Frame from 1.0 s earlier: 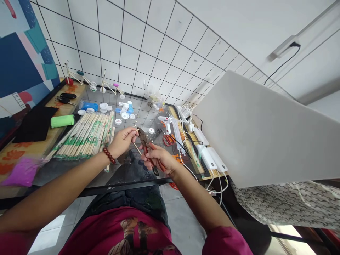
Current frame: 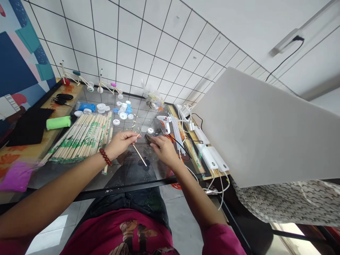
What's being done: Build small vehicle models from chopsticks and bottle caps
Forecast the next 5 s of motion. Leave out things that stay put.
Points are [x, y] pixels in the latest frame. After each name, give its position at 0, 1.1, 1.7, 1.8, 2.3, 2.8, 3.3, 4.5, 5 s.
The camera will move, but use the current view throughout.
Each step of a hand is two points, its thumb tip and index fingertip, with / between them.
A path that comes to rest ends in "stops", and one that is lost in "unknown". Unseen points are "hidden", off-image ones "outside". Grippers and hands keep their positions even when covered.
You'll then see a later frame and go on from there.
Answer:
red-handled pliers: [151, 142] hidden [166, 148] [166, 148] [166, 148] [166, 148] [166, 148] [152, 148] [151, 145]
right hand: [151, 145]/[149, 140] [141, 141]/[141, 142] [140, 137]/[138, 134] [140, 137]/[137, 136] [141, 139]/[140, 141] [143, 137]/[141, 139] [141, 138]/[140, 140] [162, 162]/[153, 153] [156, 171]/[142, 152]

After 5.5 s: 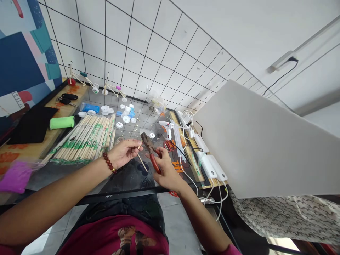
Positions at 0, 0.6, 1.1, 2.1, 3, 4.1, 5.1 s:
red-handled pliers: [151, 150] [151, 147] [150, 146] [149, 147] [149, 145] [147, 144] [156, 147]
short chopstick piece: [140, 146] [140, 149] [140, 149] [137, 142] [136, 137] [135, 137] [142, 143]
left hand: [142, 143]/[139, 144] [146, 147]/[142, 147] [145, 147]/[141, 147] [139, 141]/[139, 140] [139, 139]/[140, 135] [139, 139]/[137, 139] [141, 142]/[141, 143]
right hand: [157, 175]/[146, 163] [156, 157]/[152, 154] [154, 154]/[153, 146] [147, 160]/[150, 140] [146, 153]/[151, 141] [144, 151]/[150, 145] [143, 142]/[143, 144]

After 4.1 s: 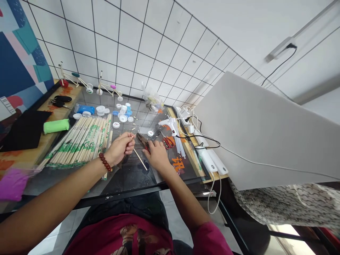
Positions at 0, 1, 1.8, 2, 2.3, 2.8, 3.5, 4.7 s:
red-handled pliers: [144, 142] [152, 145] stops
short chopstick piece: [132, 137] [140, 142] [137, 139] [139, 139] [135, 137] [134, 138] [137, 139] [138, 141]
red-handled scissors: [168, 142] [168, 142] [164, 137] [163, 137] [164, 138] [166, 143] [148, 144] [165, 147]
left hand: [136, 138]/[134, 138] [138, 141]/[138, 142] [143, 143]/[140, 137] [142, 142]/[141, 139] [140, 138]/[139, 137] [139, 138]/[138, 134] [141, 142]/[140, 143] [143, 142]/[140, 138]
right hand: [143, 150]/[148, 143] [140, 141]/[140, 143] [163, 143]/[163, 140] [163, 143]/[164, 141] [166, 143]/[166, 142] [165, 147]/[167, 149] [143, 151]/[150, 144] [165, 150]/[168, 151]

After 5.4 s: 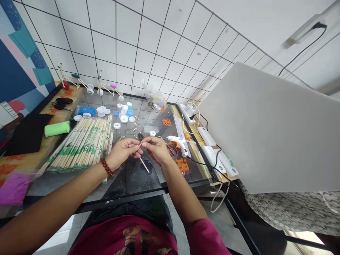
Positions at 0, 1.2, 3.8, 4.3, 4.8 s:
short chopstick piece: [140, 145] [139, 144] hidden hidden [102, 100]
left hand: [144, 146]/[141, 146] [141, 142]/[139, 141] [67, 82]/[64, 85] [69, 82]/[66, 84] [103, 99]/[105, 96]

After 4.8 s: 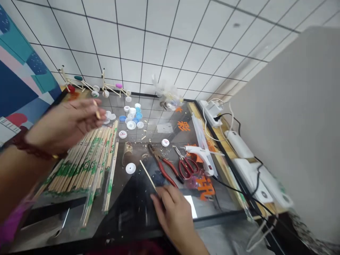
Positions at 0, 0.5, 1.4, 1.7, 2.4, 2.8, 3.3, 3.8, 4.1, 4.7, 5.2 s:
long chopstick piece: [149, 176] [159, 167] [147, 169] [146, 170] [143, 165] [145, 164] [154, 148] [154, 149] [154, 152] [151, 155] [142, 150]
short chopstick piece: [97, 110] [139, 165] [136, 163] [135, 164] [137, 165] [138, 164] [139, 163] [143, 171] [148, 178] [145, 182] [141, 175]
left hand: [98, 109]/[100, 105] [145, 167]/[141, 160] [142, 165]/[140, 160] [142, 168]/[140, 163] [143, 172]/[141, 161] [140, 170]/[142, 171] [140, 165]/[139, 166] [148, 177]/[145, 172] [150, 182]/[151, 175] [153, 186]/[151, 182] [148, 173]/[147, 171]
right hand: [155, 197]/[154, 191] [171, 190]/[167, 190] [156, 189]/[153, 190] [155, 190]/[152, 187] [140, 173]/[139, 177] [148, 170]/[147, 170] [158, 166]/[173, 150] [144, 168]/[143, 167] [147, 173]/[147, 173] [145, 173]/[145, 173] [146, 184]/[149, 166]

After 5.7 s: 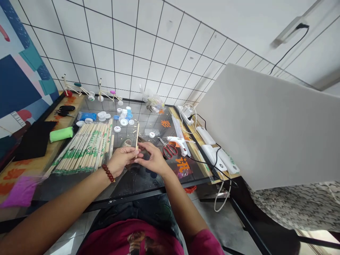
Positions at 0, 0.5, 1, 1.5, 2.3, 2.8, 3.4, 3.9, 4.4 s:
red-handled pliers: [142, 141] [142, 141] [149, 148] [152, 151] [149, 156] [146, 152] [144, 149] [141, 147] [141, 148]
long chopstick piece: [137, 137] [140, 140] [134, 136] [135, 134] [142, 143] [140, 140] [142, 137] [139, 136] [140, 138]
left hand: [143, 151]/[141, 152] [145, 155]/[144, 154] [140, 147]/[139, 149] [139, 147]/[138, 148] [140, 156]/[140, 159] [139, 153]/[136, 160] [135, 148]/[134, 157] [132, 147]/[132, 154] [135, 145]/[134, 147]
right hand: [135, 158]/[136, 144] [137, 149]/[138, 151] [153, 157]/[155, 156] [153, 165]/[149, 160] [153, 170]/[152, 169] [148, 163]/[151, 160] [146, 158]/[151, 154] [147, 154]/[149, 150] [147, 154]/[149, 150]

